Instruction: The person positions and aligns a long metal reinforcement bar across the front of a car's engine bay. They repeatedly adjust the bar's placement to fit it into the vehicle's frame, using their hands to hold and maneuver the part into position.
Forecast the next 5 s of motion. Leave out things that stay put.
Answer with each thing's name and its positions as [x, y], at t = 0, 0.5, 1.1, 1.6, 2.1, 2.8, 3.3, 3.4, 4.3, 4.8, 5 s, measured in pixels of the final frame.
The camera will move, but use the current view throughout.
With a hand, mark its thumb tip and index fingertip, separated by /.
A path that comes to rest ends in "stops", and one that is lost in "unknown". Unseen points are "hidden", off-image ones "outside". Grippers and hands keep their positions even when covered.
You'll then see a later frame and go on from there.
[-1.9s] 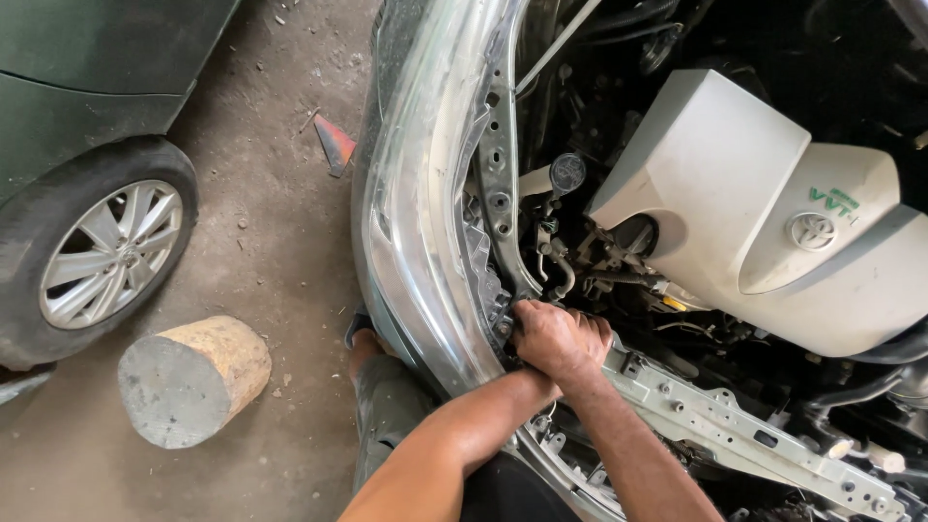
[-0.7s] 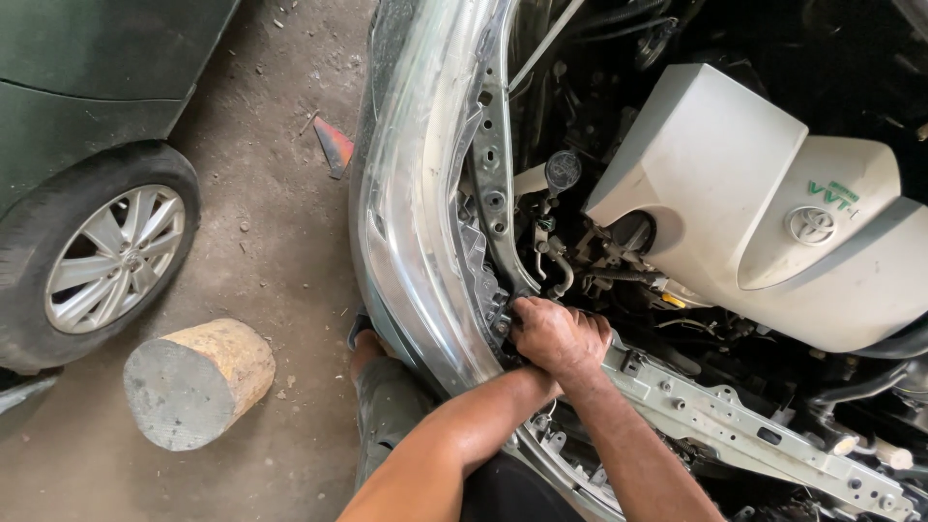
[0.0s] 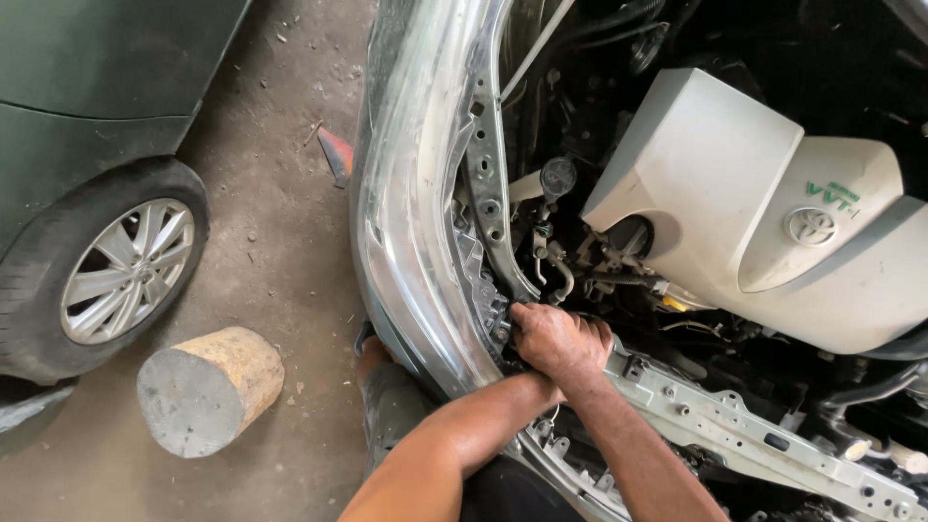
left hand: [594, 353]/[595, 323] [588, 352]/[593, 321] [580, 346]/[582, 321] [572, 373]/[594, 315] [570, 372]/[592, 315] [577, 342]/[580, 317] [579, 343]/[586, 313] [579, 343]/[585, 313] [573, 357]/[590, 314] [572, 337]/[580, 313] [577, 338]/[581, 313]
right hand: [514, 331]/[520, 321] [513, 337]/[518, 317] [527, 326]/[532, 322] [522, 328]/[518, 320] [541, 330]/[536, 323] [510, 331]/[509, 319] [513, 330]/[512, 315] [510, 329]/[508, 315] [516, 329]/[510, 321] [530, 330]/[528, 327] [522, 331]/[518, 320]

